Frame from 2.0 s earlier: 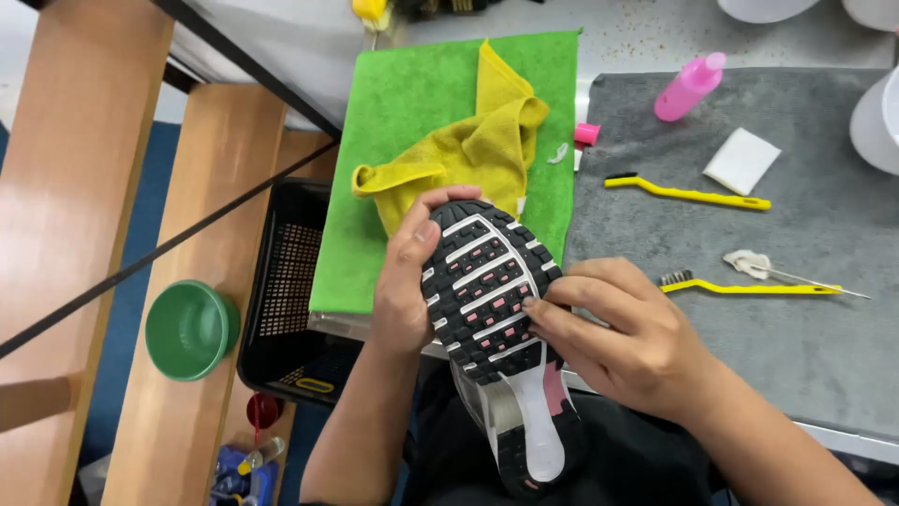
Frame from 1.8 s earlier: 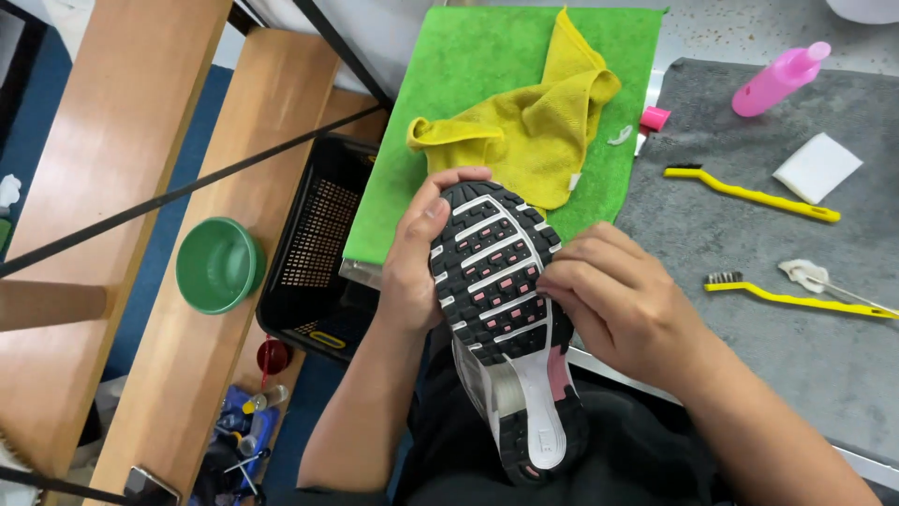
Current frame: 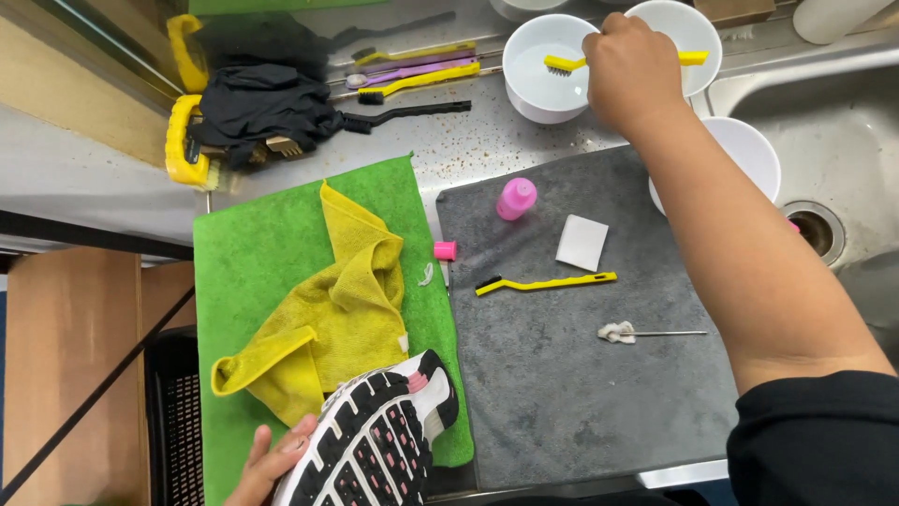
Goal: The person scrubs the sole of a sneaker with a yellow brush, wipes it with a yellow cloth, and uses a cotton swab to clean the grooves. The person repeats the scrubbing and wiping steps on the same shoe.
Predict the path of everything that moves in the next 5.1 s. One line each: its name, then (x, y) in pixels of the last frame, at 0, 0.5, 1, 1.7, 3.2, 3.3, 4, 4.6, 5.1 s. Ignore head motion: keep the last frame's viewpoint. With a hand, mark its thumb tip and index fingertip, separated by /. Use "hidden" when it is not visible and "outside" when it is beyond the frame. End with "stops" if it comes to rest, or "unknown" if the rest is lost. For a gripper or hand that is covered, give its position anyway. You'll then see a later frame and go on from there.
sneaker with black, white and pink sole: (372, 439) (345, 457) (345, 496) (364, 480) stops
yellow brush with gray bristles: (625, 60) (624, 185) (622, 308) outside outside outside (397, 504) (408, 496) (512, 381)
left hand: outside/(314, 452) outside/(292, 437) outside/(315, 445) outside/(328, 427) outside/(321, 425) outside/(316, 422) outside/(319, 425) outside/(321, 421) outside/(316, 428)

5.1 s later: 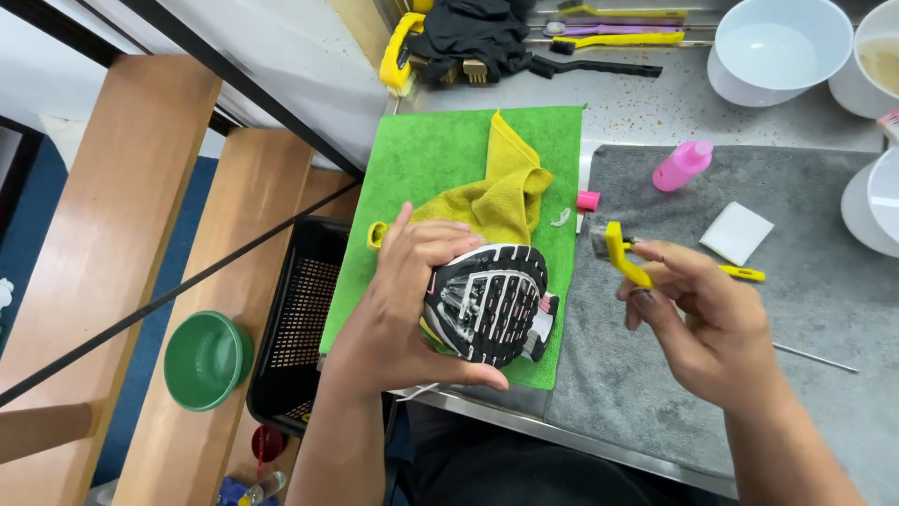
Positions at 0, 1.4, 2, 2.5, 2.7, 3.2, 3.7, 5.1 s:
sneaker with black, white and pink sole: (487, 304) (495, 291) (486, 285) (487, 292) (487, 290) (493, 292) (496, 284) (520, 262)
yellow brush with gray bristles: (643, 278) (562, 312) (611, 315) (596, 327) (599, 330) (580, 321) (568, 337) (601, 264)
left hand: (506, 390)/(474, 247) (514, 376)/(478, 237) (486, 360)/(442, 231) (483, 369)/(437, 240) (482, 367)/(435, 239) (493, 368)/(445, 241) (494, 354)/(447, 232) (516, 263)/(499, 206)
right hand: (646, 294)/(641, 254) (552, 314)/(551, 311) (601, 297)/(598, 282) (586, 304)/(585, 279) (589, 306)/(586, 283) (554, 313)/(555, 300) (548, 334)/(553, 328) (549, 295)/(576, 295)

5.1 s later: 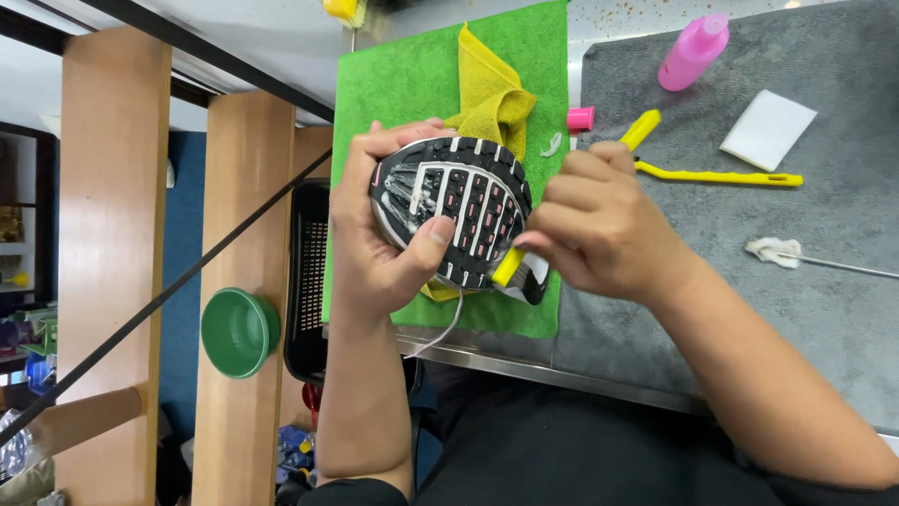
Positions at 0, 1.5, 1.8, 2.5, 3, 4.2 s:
sneaker with black, white and pink sole: (461, 216) (456, 221) (451, 230) (444, 262) (442, 259) (405, 273)
yellow brush with gray bristles: (576, 200) (589, 207) (588, 216) (612, 160) (556, 259) (682, 213)
left hand: (452, 220)/(428, 149) (458, 233)/(439, 160) (456, 247)/(436, 169) (447, 308)/(430, 197) (453, 308)/(435, 198) (267, 312)/(363, 212)
right hand: (514, 245)/(553, 239) (506, 272)/(571, 247) (496, 285)/(567, 260) (496, 263)/(583, 241) (458, 329)/(547, 317) (650, 224)/(649, 239)

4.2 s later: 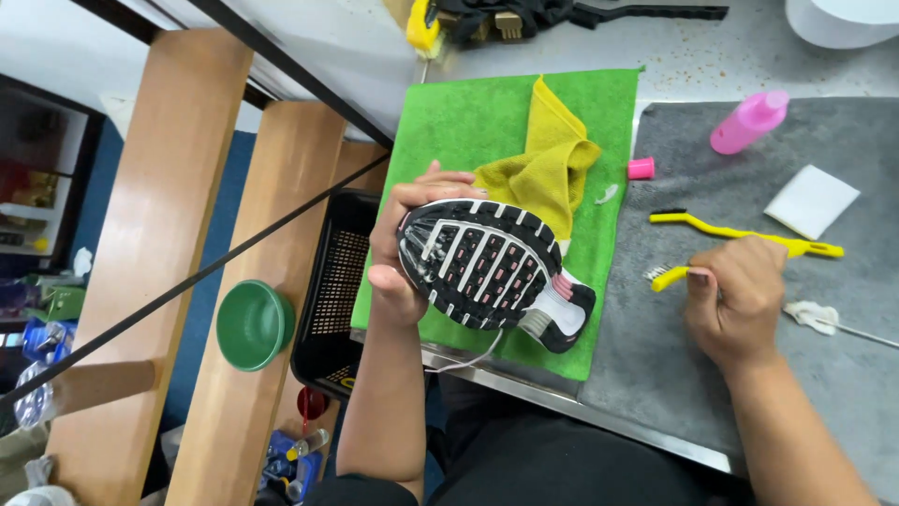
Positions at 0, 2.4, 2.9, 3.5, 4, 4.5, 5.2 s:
sneaker with black, white and pink sole: (492, 270) (330, 374) (451, 381) (498, 358) (523, 368) (528, 370) (532, 374)
yellow brush with gray bristles: (730, 261) (736, 238) (691, 277) (614, 338) (608, 323) (637, 290) (618, 312)
left hand: (375, 282)/(454, 212) (148, 298)/(232, 270) (358, 258)/(414, 267) (427, 223)/(480, 249) (477, 215)/(515, 248) (490, 218)/(525, 251) (511, 218)/(536, 256)
right hand: (700, 267)/(693, 283) (767, 229)/(760, 214) (700, 274)/(703, 272) (591, 371)/(609, 374) (598, 358)/(612, 360) (607, 350)/(637, 352) (590, 364)/(635, 372)

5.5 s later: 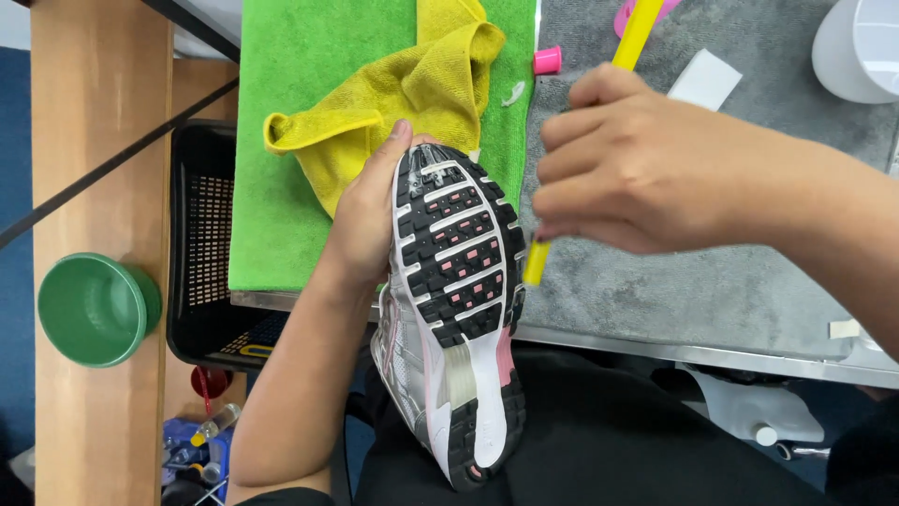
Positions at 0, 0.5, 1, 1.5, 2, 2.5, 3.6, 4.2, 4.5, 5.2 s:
sneaker with black, white and pink sole: (457, 312) (438, 319) (423, 318) (437, 316) (382, 322) (361, 306) (388, 340) (395, 322) (411, 326) (373, 326)
yellow brush with gray bristles: (590, 141) (603, 158) (655, 186) (579, 133) (673, 124) (642, 178) stops
yellow cloth: (400, 101) (400, 101) (400, 101) (400, 101) (400, 101) (399, 96) (374, 129) (414, 65) (385, 110) (448, 195)
left hand: (405, 125)/(446, 170) (368, 130)/(421, 165) (338, 119)/(423, 162) (349, 118)/(424, 157) (246, 151)/(349, 165) (224, 154)/(305, 157) (315, 157)/(395, 182) (305, 145)/(410, 163) (313, 153)/(402, 168) (257, 166)/(362, 174)
right hand: (527, 242)/(570, 237) (560, 226)/(593, 212) (618, 191)/(603, 182) (511, 188)/(528, 178) (616, 132)/(628, 136) (443, 97)/(440, 83) (407, 263)/(372, 181) outside/(471, 52) (362, 116)/(400, 141) (443, 226)/(471, 256)

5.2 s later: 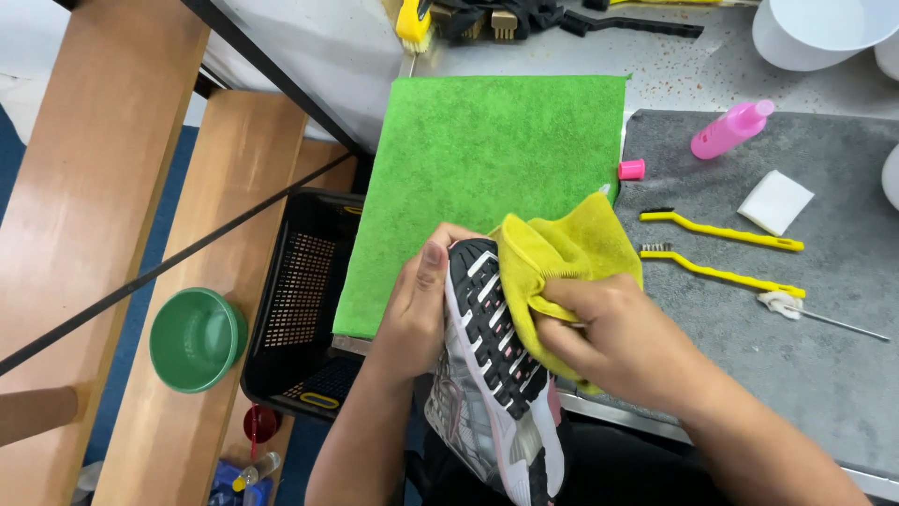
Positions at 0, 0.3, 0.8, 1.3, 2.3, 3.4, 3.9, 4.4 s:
sneaker with black, white and pink sole: (496, 372) (522, 393) (494, 383) (486, 393) (454, 379) (426, 392) (432, 309) (454, 299)
yellow cloth: (565, 274) (532, 244) (560, 284) (663, 293) (572, 287) (540, 261) (548, 247) (548, 247)
left hand: (433, 240)/(496, 251) (474, 250)/(526, 243) (459, 241)/(502, 269) (394, 286)/(483, 279) (378, 333)/(428, 276) (342, 403)/(381, 279) (460, 410)/(359, 304) (487, 401)/(387, 306)
right hand: (546, 298)/(569, 326) (527, 238)/(573, 264) (513, 349)/(539, 350) (708, 337)/(706, 273) (608, 350)/(604, 344) (555, 287)/(539, 270) (712, 285)/(718, 265) (757, 268)/(731, 284)

